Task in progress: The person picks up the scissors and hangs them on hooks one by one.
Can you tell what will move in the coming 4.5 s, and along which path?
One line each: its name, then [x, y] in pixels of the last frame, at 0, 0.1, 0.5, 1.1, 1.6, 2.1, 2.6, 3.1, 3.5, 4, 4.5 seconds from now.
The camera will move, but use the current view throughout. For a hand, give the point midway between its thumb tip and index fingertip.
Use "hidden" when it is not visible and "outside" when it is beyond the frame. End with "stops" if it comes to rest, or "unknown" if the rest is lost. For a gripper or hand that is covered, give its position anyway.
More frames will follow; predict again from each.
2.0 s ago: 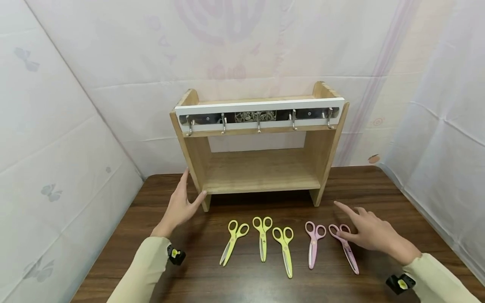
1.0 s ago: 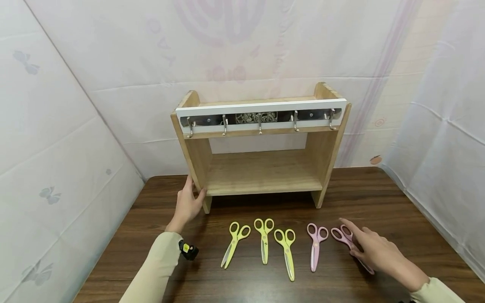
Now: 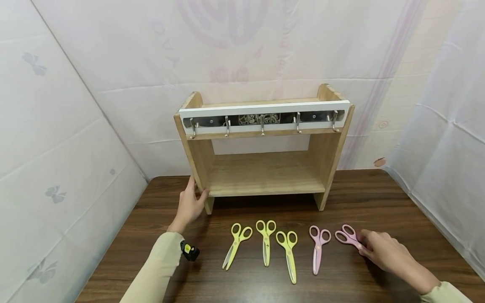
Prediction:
pink scissors: [354, 241] [355, 240] [358, 239] [355, 215] [351, 192] [346, 168] [338, 151] [334, 146] [333, 146] [330, 147] [328, 147]
right hand: [356, 249] [357, 249] [361, 247] [357, 223] [353, 200] [346, 175] [337, 156] [331, 154] [330, 154] [325, 156] [324, 162]

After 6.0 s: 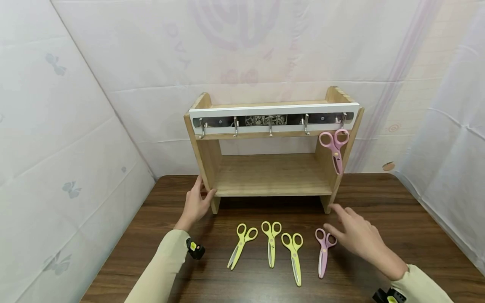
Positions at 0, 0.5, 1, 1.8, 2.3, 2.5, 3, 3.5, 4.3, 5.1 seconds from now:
pink scissors: [324, 250] [324, 250] [323, 249] [320, 248] [321, 245] [321, 240] [322, 240] [324, 234] [318, 174] [311, 150]
right hand: [320, 217] [311, 242] [311, 247] [321, 250] [326, 254] [327, 252] [329, 251] [331, 243] [323, 183] [312, 163]

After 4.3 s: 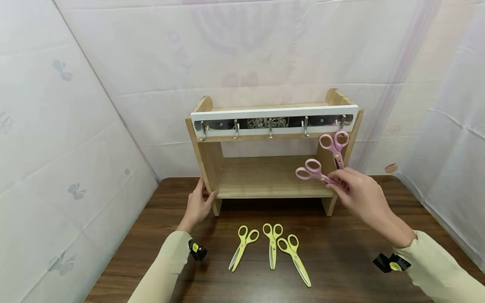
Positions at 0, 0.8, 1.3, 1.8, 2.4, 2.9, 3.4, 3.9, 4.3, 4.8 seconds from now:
pink scissors: [318, 175] [311, 152] [308, 152] [306, 151] stops
right hand: [323, 184] [312, 165] [307, 164] [306, 166] [303, 171] [300, 173] [300, 173] [305, 179] [302, 204] [292, 237]

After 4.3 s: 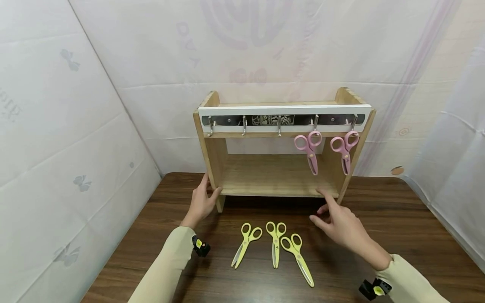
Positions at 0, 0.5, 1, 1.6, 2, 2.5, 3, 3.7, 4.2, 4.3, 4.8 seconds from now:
yellow scissors: [298, 255] [298, 255] [298, 255] [298, 255] [297, 254] [298, 254] [300, 252] [301, 243] stops
right hand: [308, 204] [297, 237] [292, 255] [291, 263] [291, 262] [294, 263] [306, 262] [307, 253] stops

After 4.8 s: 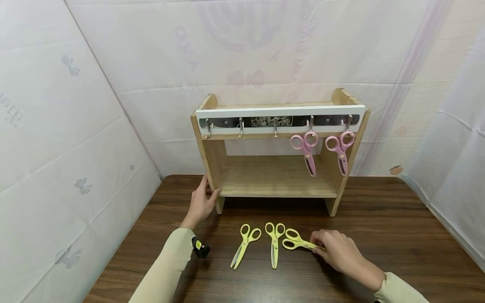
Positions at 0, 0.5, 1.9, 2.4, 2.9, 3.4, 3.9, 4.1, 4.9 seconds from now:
yellow scissors: [301, 242] [302, 216] [281, 155] [280, 155] [275, 154] stops
right hand: [308, 252] [309, 224] [282, 166] [281, 168] [275, 173] [271, 174] [270, 174] [270, 174] [274, 186]

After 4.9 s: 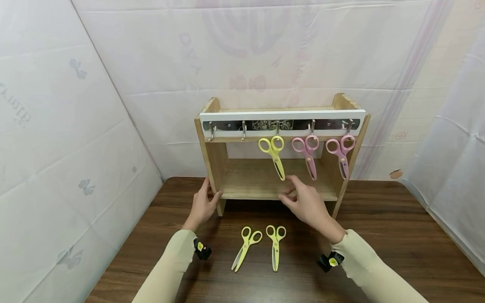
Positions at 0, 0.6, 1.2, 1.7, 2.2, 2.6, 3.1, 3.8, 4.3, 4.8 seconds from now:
yellow scissors: [276, 245] [276, 245] [276, 245] [275, 245] [278, 246] [281, 243] [286, 242] [284, 239] [284, 239] [283, 233]
right hand: [275, 188] [268, 227] [264, 243] [265, 250] [269, 255] [280, 253] [292, 251] [289, 246] [289, 245] [289, 239]

